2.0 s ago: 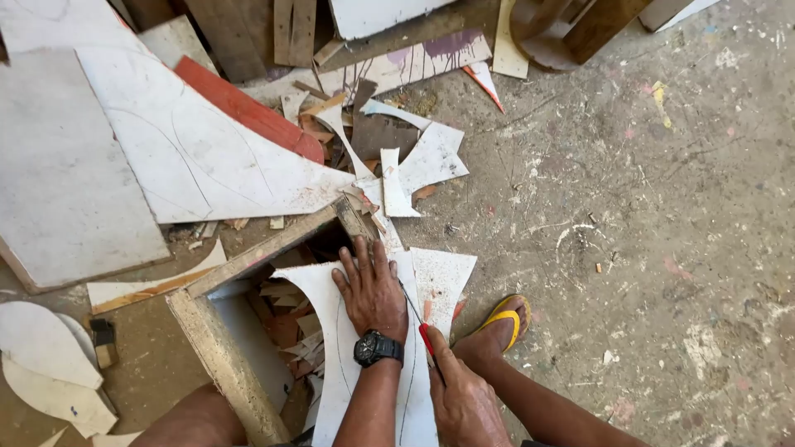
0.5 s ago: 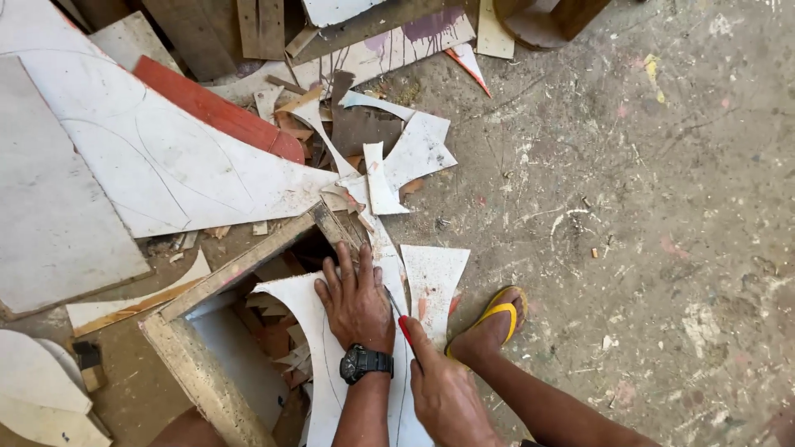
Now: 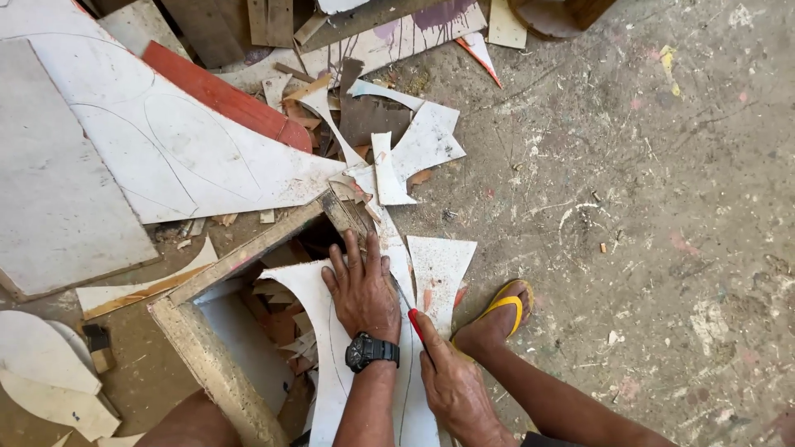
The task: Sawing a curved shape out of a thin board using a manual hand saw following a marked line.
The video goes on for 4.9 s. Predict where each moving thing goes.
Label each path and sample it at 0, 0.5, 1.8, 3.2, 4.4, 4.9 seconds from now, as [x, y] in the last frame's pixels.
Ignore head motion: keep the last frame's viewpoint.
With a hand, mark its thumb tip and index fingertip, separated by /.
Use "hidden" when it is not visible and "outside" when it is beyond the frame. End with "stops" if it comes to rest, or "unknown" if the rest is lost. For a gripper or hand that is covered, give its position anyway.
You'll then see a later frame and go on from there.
red-handled hand saw: [412, 314] [419, 312] [421, 306] [459, 383] [426, 337] [439, 351]
thin white board with marked curves: [360, 345] [370, 345] stops
left hand: [385, 261]/[371, 234] [390, 339]/[390, 283] [415, 341]/[400, 282] [411, 340]/[398, 281] [392, 319]/[393, 281] [384, 326]/[398, 285]
right hand: [424, 356]/[418, 311] [429, 355]/[424, 307] [433, 344]/[424, 299] [480, 444]/[473, 382] [441, 379]/[423, 334] [455, 398]/[446, 342]

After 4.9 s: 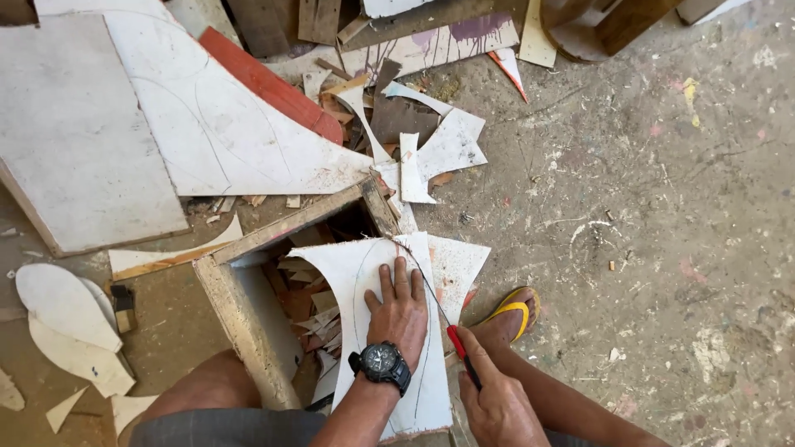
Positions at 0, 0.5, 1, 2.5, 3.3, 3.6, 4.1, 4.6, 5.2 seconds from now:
red-handled hand saw: [452, 330] [454, 329] [435, 303] [451, 343] [463, 346] [435, 303] [463, 360] [443, 291] [457, 332]
left hand: [398, 308]/[414, 271] [399, 308]/[416, 271] [412, 302]/[411, 269] [403, 296]/[408, 265] [418, 310]/[410, 262] [413, 314]/[409, 265] [415, 311]/[412, 261] [404, 303]/[419, 258] [415, 310]/[416, 264]
right hand: [464, 374]/[459, 323] [464, 373]/[463, 320] [444, 347]/[437, 300] [461, 394]/[460, 337] [474, 387]/[471, 340] [442, 342]/[445, 294] [470, 405]/[479, 353] [455, 329]/[451, 283] [468, 381]/[464, 325]

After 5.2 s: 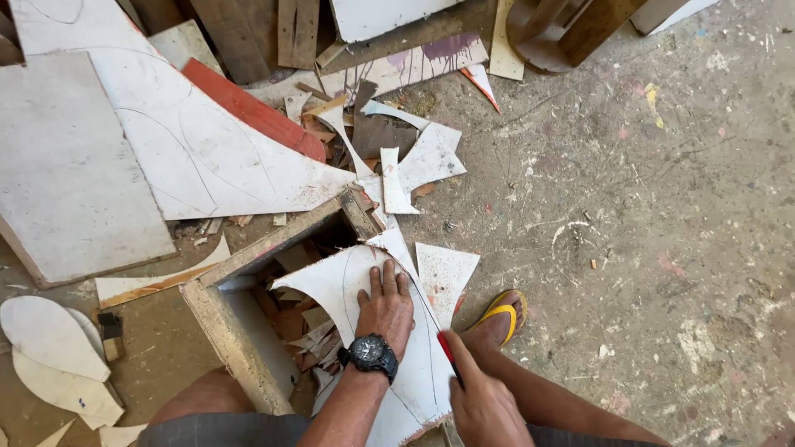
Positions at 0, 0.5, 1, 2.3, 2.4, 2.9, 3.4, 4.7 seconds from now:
red-handled hand saw: [441, 337] [423, 309] [458, 364] [432, 322] [422, 300] [436, 330] [428, 309] [431, 305]
left hand: [402, 319]/[401, 274] [401, 322]/[399, 276] [386, 306]/[400, 275] [397, 308]/[402, 272] [402, 311]/[402, 274] [397, 307]/[403, 272] [414, 326]/[403, 272] [403, 315]/[408, 271]
right hand: [454, 383]/[447, 329] [431, 345]/[433, 301] [469, 411]/[469, 355] [441, 358]/[440, 316] [434, 336]/[423, 300] [444, 373]/[444, 324] [437, 345]/[435, 302] [439, 343]/[436, 297]

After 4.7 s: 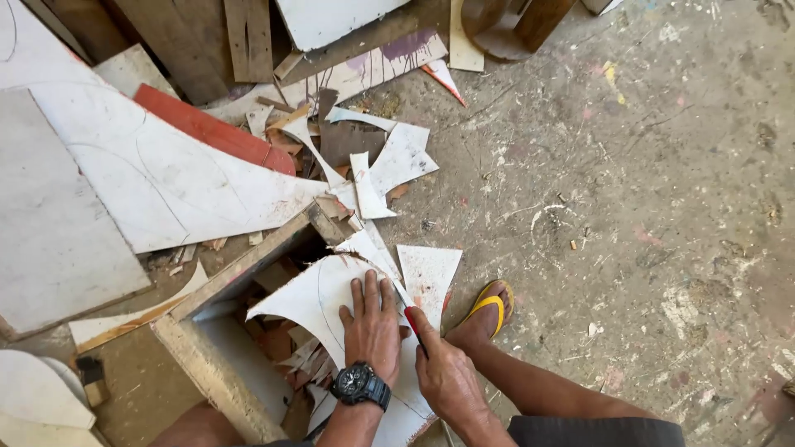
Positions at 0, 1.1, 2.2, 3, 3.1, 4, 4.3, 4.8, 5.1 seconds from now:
red-handled hand saw: [409, 312] [409, 320] [459, 394] [441, 363] [434, 360] [412, 319] [411, 317] [406, 312] [419, 333]
left hand: [384, 325]/[384, 279] [398, 331]/[382, 284] [404, 332]/[384, 283] [396, 327]/[383, 281] [389, 326]/[382, 285] [396, 343]/[396, 295] [397, 332]/[392, 297] [394, 330]/[390, 300] [379, 335]/[395, 299]
right hand: [420, 349]/[414, 303] [418, 360]/[416, 315] [479, 444]/[469, 383] [454, 413]/[450, 357] [444, 402]/[440, 353] [418, 357]/[420, 314] [419, 355]/[418, 314] [414, 347]/[412, 314] [425, 375]/[429, 330]

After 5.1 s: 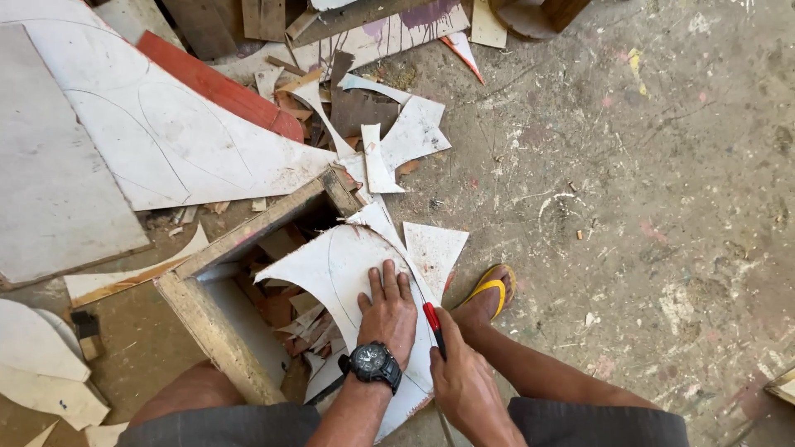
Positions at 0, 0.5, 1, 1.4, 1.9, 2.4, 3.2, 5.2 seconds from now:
red-handled hand saw: [429, 308] [441, 331] [423, 302] [423, 301] [418, 286] [461, 375] [440, 348] [473, 382]
left hand: [384, 309]/[402, 274] [391, 303]/[400, 269] [403, 313]/[398, 269] [387, 306]/[398, 273] [387, 308]/[396, 271] [409, 322]/[400, 271] [406, 319]/[394, 267] [392, 299]/[400, 267]
right hand: [433, 350]/[438, 306] [445, 372]/[447, 354] [428, 336]/[432, 328] [429, 339]/[434, 336] [424, 320]/[429, 325] [471, 425]/[480, 411] [445, 399]/[456, 395] [488, 433]/[489, 418]

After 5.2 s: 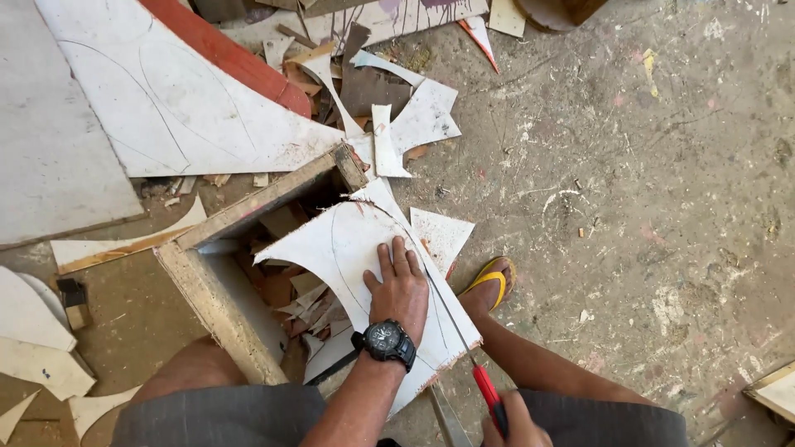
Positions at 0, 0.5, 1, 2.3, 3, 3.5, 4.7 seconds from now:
red-handled hand saw: [478, 371] [441, 303] [438, 296] [471, 371] [439, 303] [478, 382] [440, 300]
left hand: [399, 284]/[408, 251] [415, 300]/[407, 248] [397, 281]/[403, 251] [416, 301]/[406, 248] [416, 305]/[403, 251] [419, 305]/[405, 247] [413, 284]/[407, 248]
right hand: [491, 422]/[493, 408] [448, 346]/[456, 343] [444, 339]/[452, 337] [484, 426]/[490, 413] [445, 349]/[455, 348] [486, 430]/[491, 429] [448, 341]/[454, 340]

